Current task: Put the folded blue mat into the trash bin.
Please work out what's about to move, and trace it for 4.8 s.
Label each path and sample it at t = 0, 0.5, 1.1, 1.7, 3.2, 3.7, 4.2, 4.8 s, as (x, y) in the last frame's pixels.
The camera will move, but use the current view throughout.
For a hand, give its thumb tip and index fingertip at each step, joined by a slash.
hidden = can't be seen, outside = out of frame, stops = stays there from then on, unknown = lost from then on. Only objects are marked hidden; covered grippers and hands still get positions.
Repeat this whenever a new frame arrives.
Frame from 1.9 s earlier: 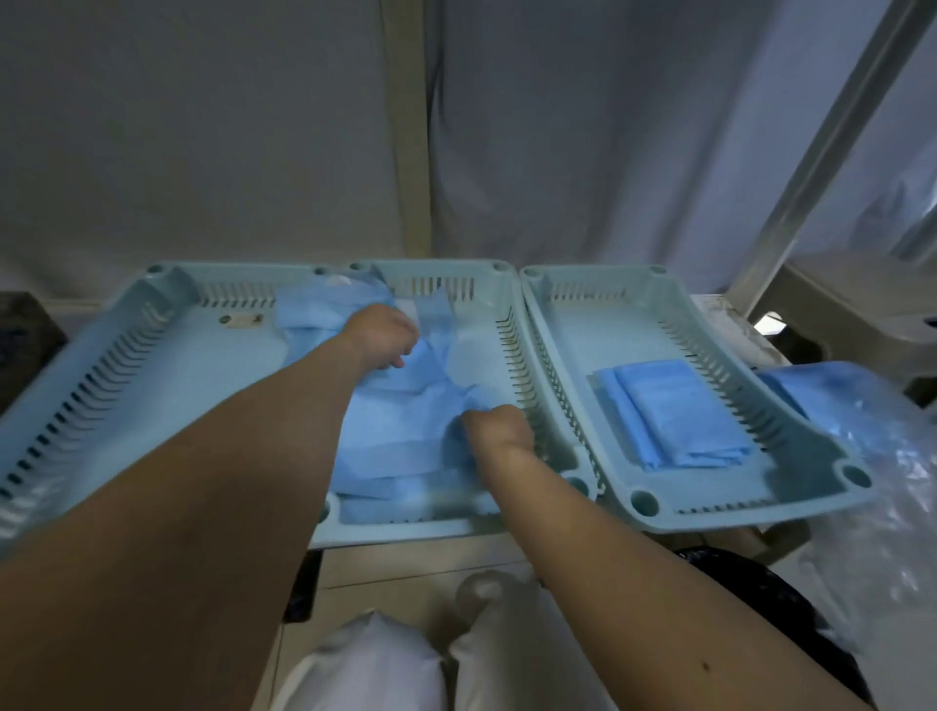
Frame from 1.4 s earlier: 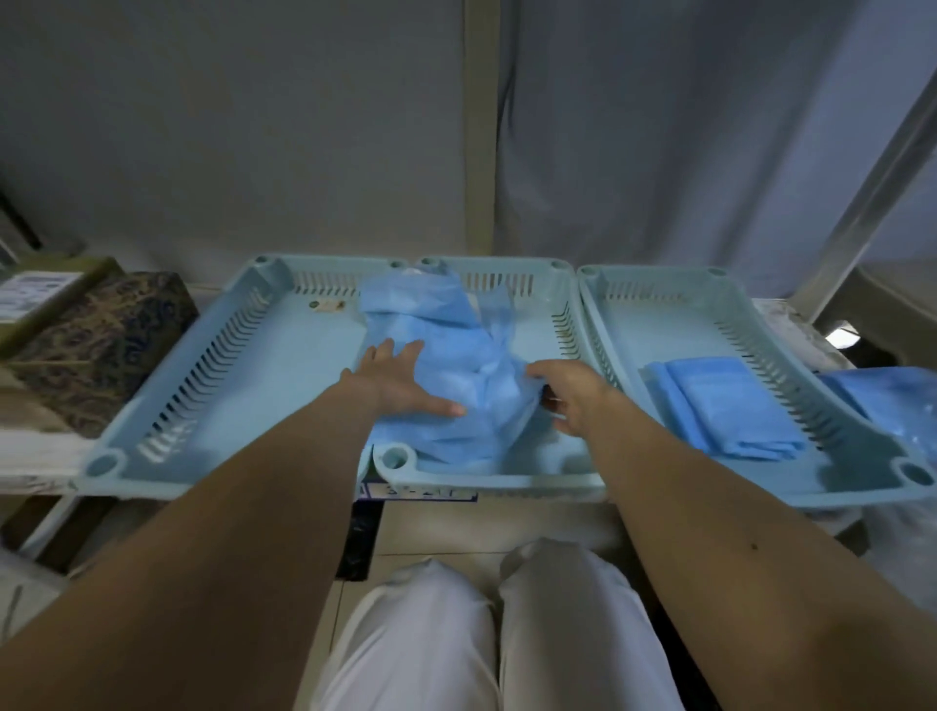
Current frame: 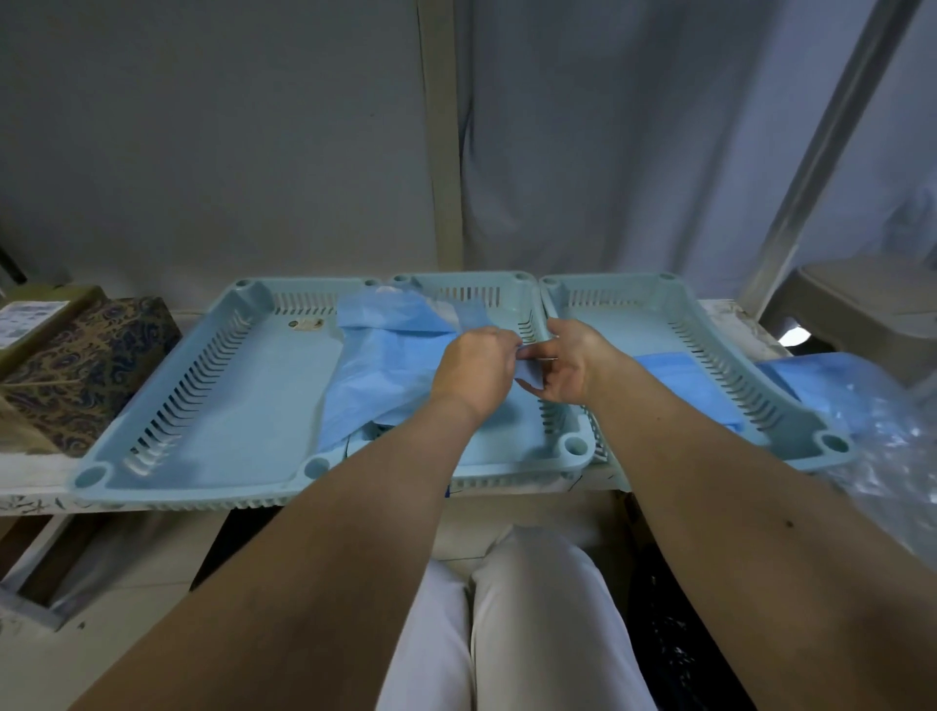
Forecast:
blue disposable mat: (403, 364) (404, 361) (415, 367) (407, 369) (417, 385) (413, 398) (416, 416) (418, 392)
left hand: (505, 344)/(510, 343) (500, 351)/(505, 343) (528, 376)/(528, 373) (524, 390)/(524, 379) (314, 431)/(328, 400) (317, 353)/(311, 379) (341, 317)/(361, 283) (339, 307)/(335, 319)
right hand: (547, 327)/(509, 360) (540, 336)/(507, 363) (538, 361)/(518, 365) (514, 365)/(517, 372) (545, 416)/(541, 409) (522, 395)/(527, 397) (429, 366)/(428, 354) (460, 287)/(460, 281)

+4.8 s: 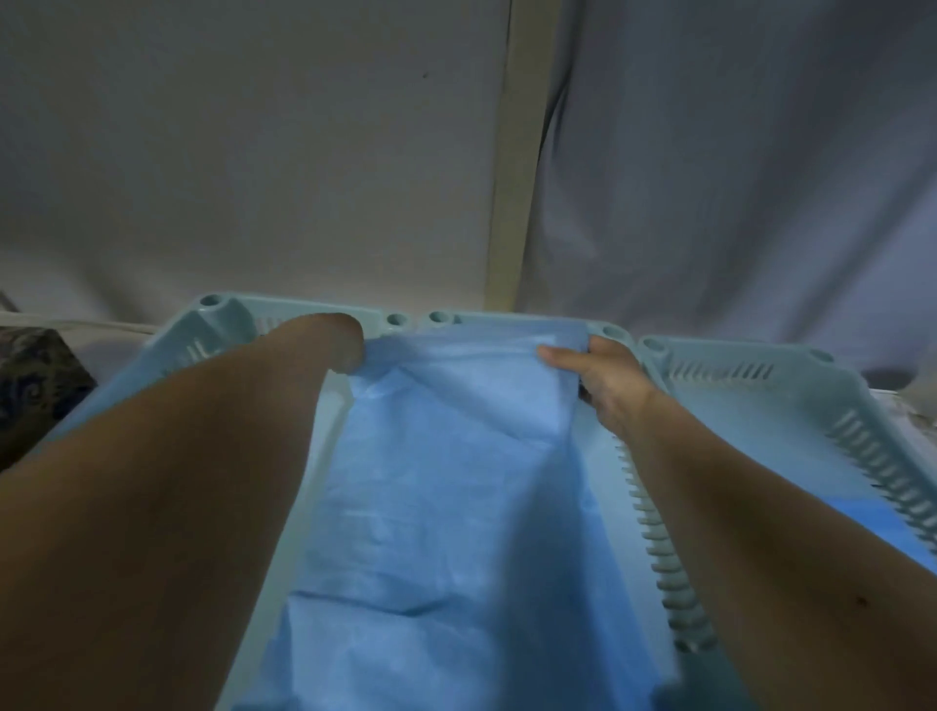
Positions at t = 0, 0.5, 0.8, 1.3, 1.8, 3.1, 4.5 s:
blue disposable mat: (454, 513) (444, 511) (444, 514) (451, 516) (449, 518) (460, 530) (464, 551)
left hand: (346, 358)/(338, 373) (333, 339)/(341, 348) (339, 350)/(349, 346) (381, 342)/(375, 370) (362, 320)/(368, 337) (372, 437)/(363, 467) (324, 583)/(323, 591)
right hand: (536, 354)/(538, 345) (532, 347)/(537, 364) (534, 398)/(542, 386) (542, 386)/(560, 381) (556, 405)/(581, 387) (557, 458)/(566, 471) outside

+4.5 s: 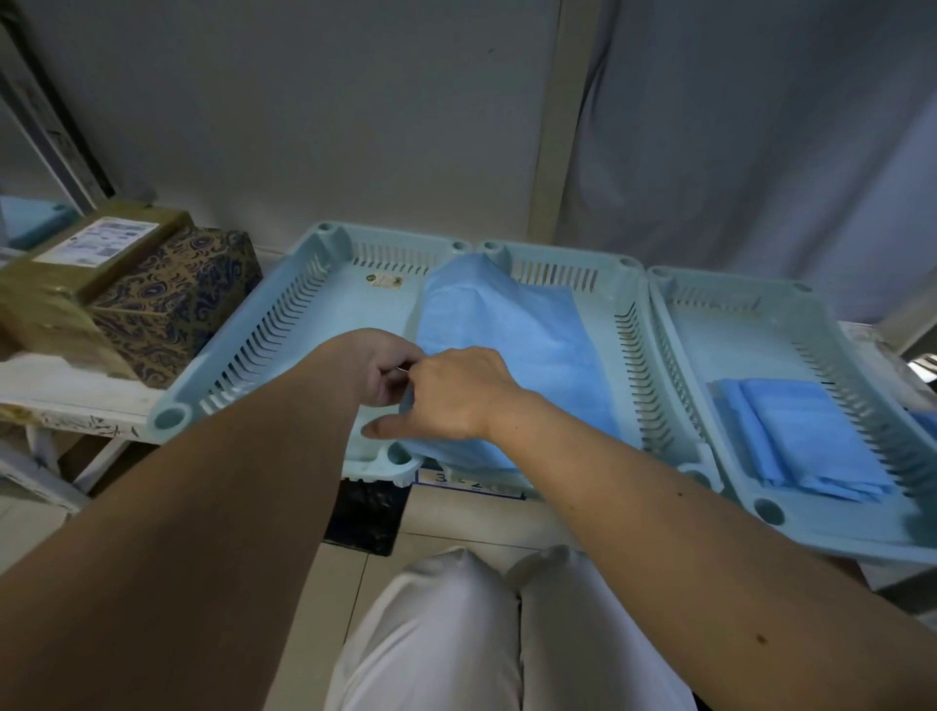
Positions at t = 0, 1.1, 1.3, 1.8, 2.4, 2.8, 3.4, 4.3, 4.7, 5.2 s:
blue disposable mat: (512, 352) (503, 363) (510, 340) (514, 368) (512, 364) (515, 367) (508, 365) (506, 378) (514, 377) (514, 389)
left hand: (425, 382)/(425, 384) (434, 354)/(436, 387) (434, 392)/(427, 400) (417, 403)/(420, 416) (410, 374)/(415, 381) (416, 379)/(437, 380) (393, 391)/(414, 384) (410, 440)/(410, 438) (400, 442)/(399, 427) (428, 436)/(439, 437)
right hand: (361, 419)/(424, 411) (401, 449)/(380, 447) (469, 386)/(449, 392) (389, 504)/(424, 419) (439, 425)/(440, 404) (607, 435)/(615, 431) (603, 401)/(605, 407) (639, 460)/(624, 434) (665, 430)/(650, 440) (623, 443)/(630, 450)

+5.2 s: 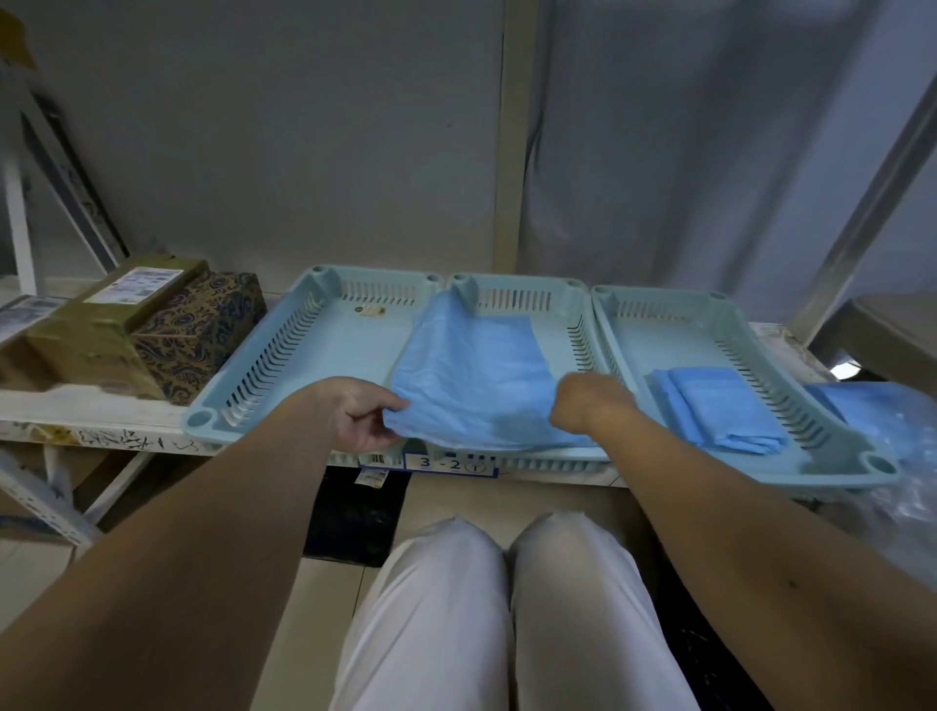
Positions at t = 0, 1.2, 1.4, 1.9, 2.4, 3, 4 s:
blue disposable mat: (476, 374) (515, 349) (518, 306) (483, 255) (453, 215) (447, 354) (448, 351)
left hand: (410, 414)/(419, 415) (424, 345)/(432, 331) (412, 330)/(411, 323) (343, 189)/(345, 190) (329, 184)/(341, 180) (313, 396)/(318, 385) (327, 376)/(341, 375)
right hand: (564, 411)/(569, 416) (538, 268)/(529, 260) (585, 224)/(564, 221) (604, 174)/(588, 165) (586, 206)/(576, 183) (565, 398)/(550, 399) (542, 390)/(523, 375)

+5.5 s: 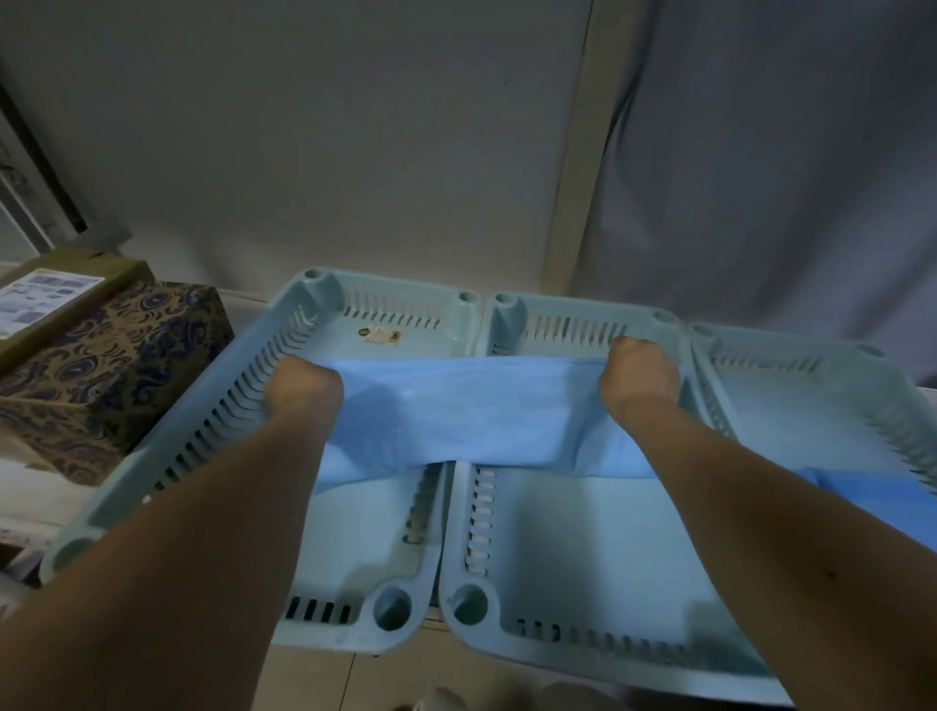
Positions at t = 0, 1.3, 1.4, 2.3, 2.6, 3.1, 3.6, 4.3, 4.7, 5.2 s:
blue disposable mat: (476, 413) (492, 427) (492, 426) (560, 401) (573, 433) (537, 435) (524, 428) (526, 431) (522, 423) (532, 435)
left hand: (325, 367)/(323, 374) (419, 391)/(407, 372) (447, 378)/(434, 355) (528, 423)/(505, 378) (539, 442)/(522, 398) (547, 487)/(530, 436) stops
right hand: (629, 365)/(624, 355) (617, 410)/(649, 402) (628, 417)/(670, 415) (727, 363)/(727, 380) (765, 410)/(781, 429) (583, 420)/(591, 425) (598, 421)/(605, 397) (565, 477)/(580, 437) (544, 456)/(556, 418) (631, 446)/(634, 444)

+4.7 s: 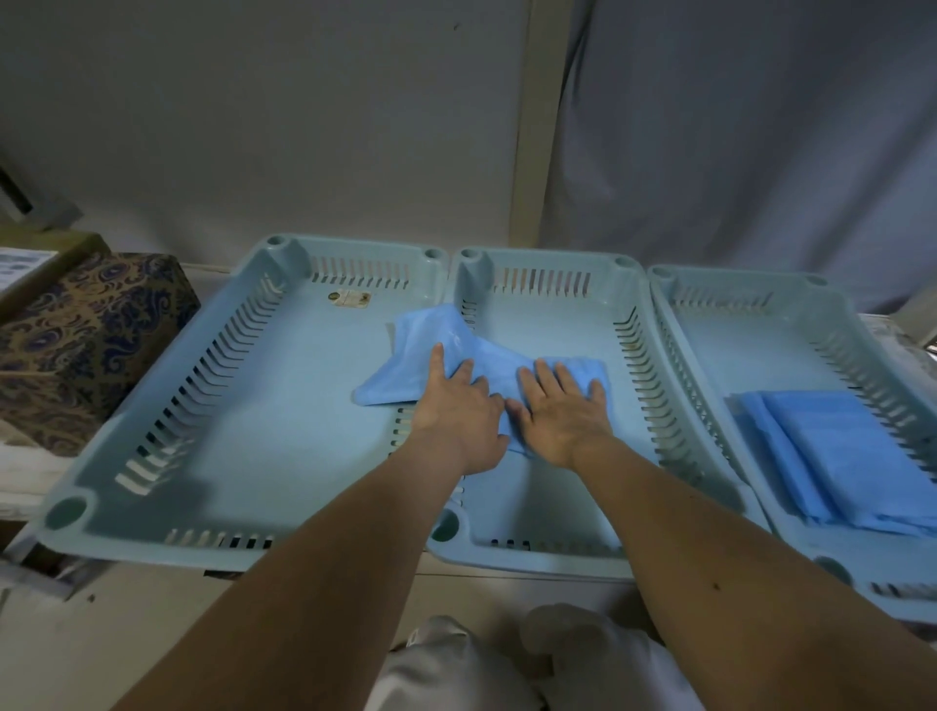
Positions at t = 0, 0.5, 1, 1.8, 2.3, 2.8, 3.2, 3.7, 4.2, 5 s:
blue disposable mat: (490, 369) (500, 379) (513, 356) (554, 405) (530, 386) (527, 393) (533, 401) (554, 401) (555, 413) (559, 391)
left hand: (513, 426)/(500, 384) (513, 420)/(498, 382) (525, 397)/(511, 353) (517, 392)/(486, 423) (515, 390)/(489, 426) (511, 416)/(484, 415) (510, 421)/(483, 417) (510, 421)/(482, 416) (506, 423)/(479, 425) (530, 433)/(520, 399)
right hand: (513, 398)/(524, 364) (594, 382)/(598, 381) (627, 333)/(645, 335) (646, 373)/(655, 338) (536, 389)/(551, 379) (535, 399)/(545, 366) (602, 366)/(643, 357) (627, 385)/(635, 383) (579, 362)/(590, 339) (525, 407)/(533, 373)

